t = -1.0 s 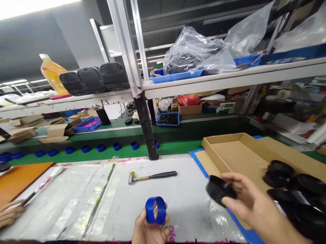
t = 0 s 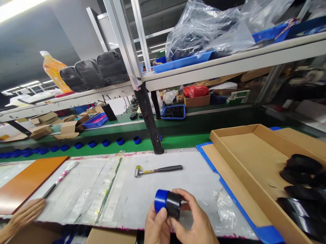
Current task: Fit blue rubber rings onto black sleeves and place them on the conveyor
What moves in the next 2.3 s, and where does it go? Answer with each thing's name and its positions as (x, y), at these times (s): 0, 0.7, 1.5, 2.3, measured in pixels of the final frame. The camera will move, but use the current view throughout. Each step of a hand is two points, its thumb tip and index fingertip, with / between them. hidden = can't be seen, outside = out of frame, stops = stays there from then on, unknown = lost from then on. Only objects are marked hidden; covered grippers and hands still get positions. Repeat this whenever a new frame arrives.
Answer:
blue rubber ring: (161, 201) (164, 211) hidden (170, 197)
black plastic sleeve: (174, 205) (175, 216) hidden (169, 196)
left hand: (164, 207)/(165, 197) (167, 215)/(169, 198) (158, 202)/(147, 187) (134, 194)/(139, 189)
right hand: (177, 215)/(176, 192) (185, 220)/(172, 199) (144, 188)/(146, 172) (164, 174)/(164, 163)

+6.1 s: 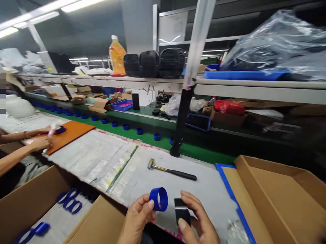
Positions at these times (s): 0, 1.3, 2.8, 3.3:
blue rubber ring: (158, 199) (172, 206) hidden hidden
left hand: (154, 200)/(155, 200) (173, 201)/(173, 199) (173, 195)/(163, 174) (174, 189)/(180, 179)

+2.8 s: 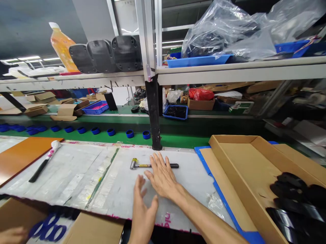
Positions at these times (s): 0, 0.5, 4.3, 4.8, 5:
blue rubber ring: hidden hidden outside (58, 233) (106, 209)
left hand: (156, 191)/(144, 173) (155, 185)/(160, 174) outside (45, 240)/(52, 227) (100, 213)/(102, 201)
right hand: (146, 171)/(149, 156) (152, 178)/(151, 158) unknown

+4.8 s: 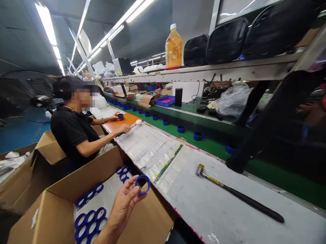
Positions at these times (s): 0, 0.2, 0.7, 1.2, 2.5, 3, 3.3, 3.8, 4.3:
blue rubber ring: (142, 185) (178, 196) (239, 237) (242, 241) hidden hidden hidden (249, 231) (249, 231)
black plastic sleeve: hidden hidden outside outside hidden hidden hidden (248, 228) (248, 228)
left hand: (139, 186)/(138, 178) (177, 198)/(172, 184) outside/(237, 217) (255, 239)/(235, 214) unknown

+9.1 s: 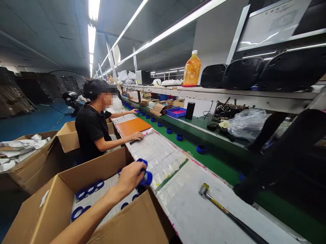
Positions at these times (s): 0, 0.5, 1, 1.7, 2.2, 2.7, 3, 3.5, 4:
blue rubber ring: (142, 164) (170, 156) (216, 209) outside outside hidden hidden hidden outside
blue rubber ring: (146, 178) (177, 170) stops
left hand: (142, 173)/(146, 170) (177, 160)/(174, 159) (213, 199)/(203, 186) outside outside outside outside/(222, 217) outside outside/(292, 239)

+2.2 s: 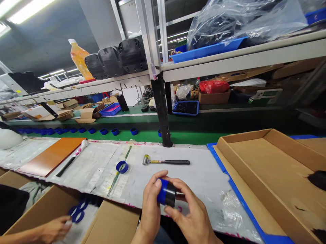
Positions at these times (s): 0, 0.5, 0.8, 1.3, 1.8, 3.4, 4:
blue rubber ring: (162, 192) hidden hidden hidden (178, 186) (175, 131) (173, 130)
left hand: (159, 181)/(164, 174) (182, 190)/(177, 174) (171, 202)/(153, 175) (170, 195)/(172, 180) (185, 181)/(176, 157) (157, 182)/(155, 177) unknown
right hand: (168, 202)/(172, 183) (159, 166)/(161, 155) (153, 171)/(156, 160) (153, 173)/(157, 160) (208, 165)/(203, 154) (172, 132)/(176, 128) (321, 172)/(314, 163)

